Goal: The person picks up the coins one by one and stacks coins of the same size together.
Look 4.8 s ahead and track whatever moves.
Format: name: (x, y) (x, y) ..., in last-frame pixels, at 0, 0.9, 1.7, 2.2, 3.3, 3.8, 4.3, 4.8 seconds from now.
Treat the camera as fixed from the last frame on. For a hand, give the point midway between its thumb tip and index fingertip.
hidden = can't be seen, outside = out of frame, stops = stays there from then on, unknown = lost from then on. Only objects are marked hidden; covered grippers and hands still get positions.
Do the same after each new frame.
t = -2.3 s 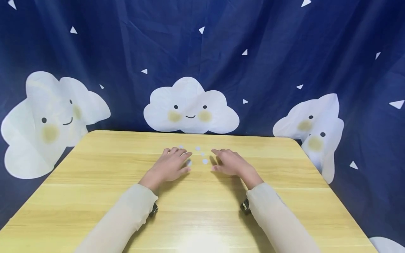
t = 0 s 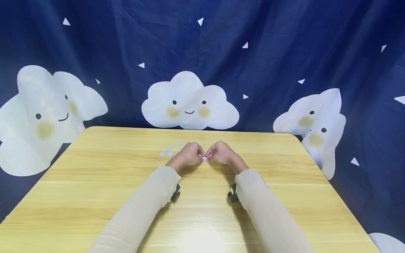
large silver coin: (204, 159) (205, 164) (206, 170) (208, 176) (205, 176) (203, 176) (199, 176) (199, 177)
left hand: (202, 160) (202, 166) (203, 172) (205, 178) (202, 179) (199, 179) (195, 179) (186, 164)
right hand: (206, 160) (206, 165) (207, 171) (209, 177) (207, 178) (205, 179) (201, 179) (201, 179)

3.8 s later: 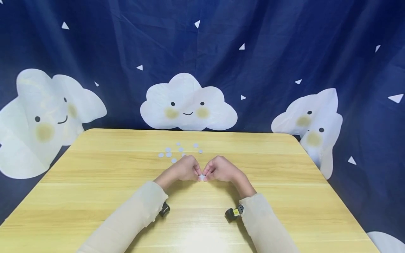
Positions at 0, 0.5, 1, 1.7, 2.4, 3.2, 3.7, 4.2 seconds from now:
left hand: (198, 180) (194, 179) (184, 165) (182, 161) stops

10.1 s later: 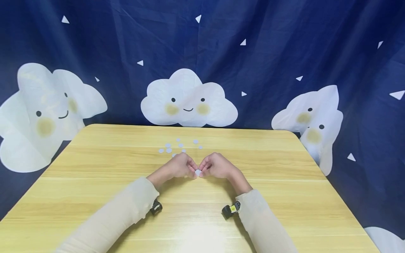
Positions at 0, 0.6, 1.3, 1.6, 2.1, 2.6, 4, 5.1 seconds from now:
right hand: (199, 175) (199, 175) (199, 172) (200, 165) (197, 149) (196, 140) (194, 142) (197, 141)

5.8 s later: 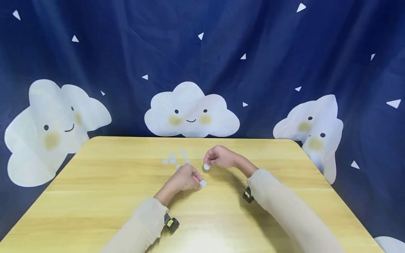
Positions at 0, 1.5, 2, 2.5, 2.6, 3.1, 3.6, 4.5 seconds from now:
large silver coin: (207, 167) (206, 182) (205, 182) hidden hidden hidden hidden hidden
right hand: (205, 165) (206, 181) (205, 182) (204, 181) (205, 180) (206, 184) stops

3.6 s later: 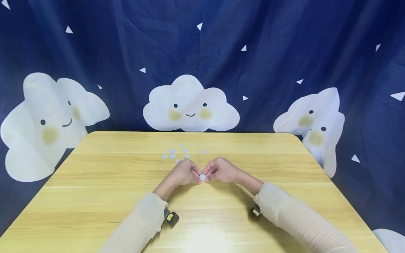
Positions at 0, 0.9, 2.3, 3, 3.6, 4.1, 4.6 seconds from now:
left hand: (199, 181) (199, 181) (169, 158) (171, 157) stops

